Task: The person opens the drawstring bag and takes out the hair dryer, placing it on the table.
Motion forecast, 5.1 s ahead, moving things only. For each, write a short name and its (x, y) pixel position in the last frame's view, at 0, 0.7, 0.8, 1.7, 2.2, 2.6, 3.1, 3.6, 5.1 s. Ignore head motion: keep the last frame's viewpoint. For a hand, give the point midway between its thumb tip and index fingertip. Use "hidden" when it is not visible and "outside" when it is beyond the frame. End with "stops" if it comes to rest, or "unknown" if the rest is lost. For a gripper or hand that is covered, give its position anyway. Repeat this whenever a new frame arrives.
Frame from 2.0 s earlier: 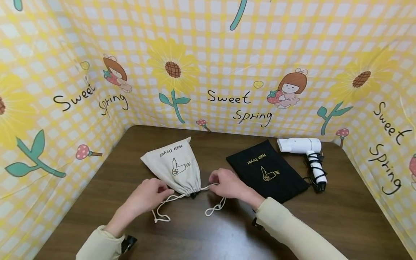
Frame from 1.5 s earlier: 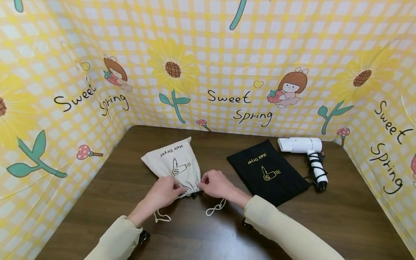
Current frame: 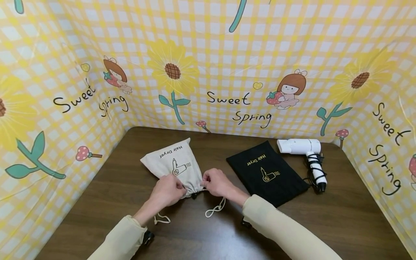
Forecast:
left hand: (175, 192) (173, 193) (173, 193) (167, 192) (172, 195) (167, 193) (163, 193) (164, 191) (168, 188)
right hand: (196, 183) (198, 183) (198, 183) (204, 180) (204, 182) (205, 181) (207, 178) stops

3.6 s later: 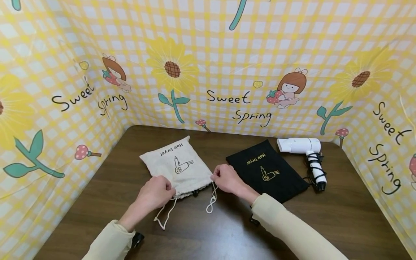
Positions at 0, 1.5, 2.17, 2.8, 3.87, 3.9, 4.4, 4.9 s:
beige drawstring bag: (177, 165) (177, 165) (177, 164) (176, 167) (182, 175) (182, 175) (181, 176) (179, 178)
left hand: (163, 190) (167, 188) (155, 193) (162, 199) (165, 161) (162, 157) (152, 159) (151, 162)
right hand: (206, 177) (206, 176) (209, 175) (209, 174) (208, 188) (207, 189) (204, 194) (203, 195)

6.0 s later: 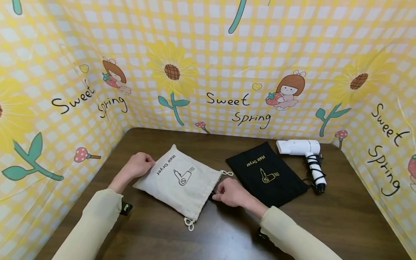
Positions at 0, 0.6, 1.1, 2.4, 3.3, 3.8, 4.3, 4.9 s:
right hand: (209, 197) (208, 196) (209, 198) (207, 194) (209, 194) (210, 193) (209, 191) (209, 189)

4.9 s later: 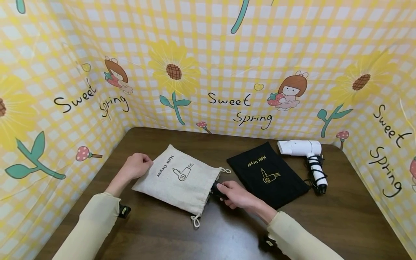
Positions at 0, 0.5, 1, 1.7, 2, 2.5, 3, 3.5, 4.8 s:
right hand: (210, 189) (213, 188) (215, 190) (219, 190) (220, 190) (221, 191) (223, 190) (223, 191) (227, 191)

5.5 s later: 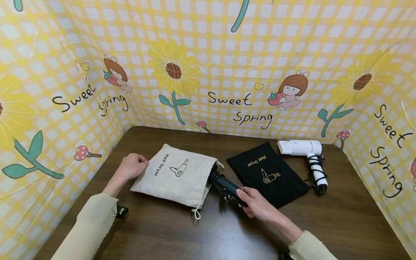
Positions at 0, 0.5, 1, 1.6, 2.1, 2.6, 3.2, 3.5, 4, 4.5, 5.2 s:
dark teal hair dryer: (223, 183) (224, 183) (223, 183) (223, 182) (224, 181) (225, 180) (225, 179) (225, 178) (225, 176) (226, 175) (225, 173)
right hand: (229, 192) (230, 192) (230, 192) (231, 192) (231, 191) (232, 193) (233, 193) (234, 193) (235, 193) (236, 192) (239, 191)

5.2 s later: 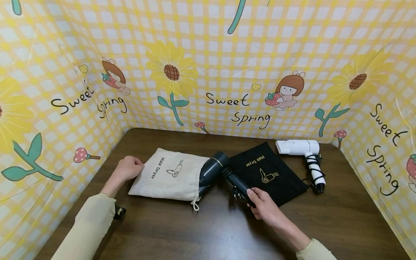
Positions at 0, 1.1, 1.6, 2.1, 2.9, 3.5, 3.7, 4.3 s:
dark teal hair dryer: (224, 173) (228, 170) (228, 168) (223, 167) (221, 162) (217, 157) stops
left hand: (137, 168) (132, 167) (149, 170) (157, 182) stops
right hand: (238, 191) (248, 190) (249, 187) (243, 186) (238, 181) (233, 176) (231, 174) (227, 171)

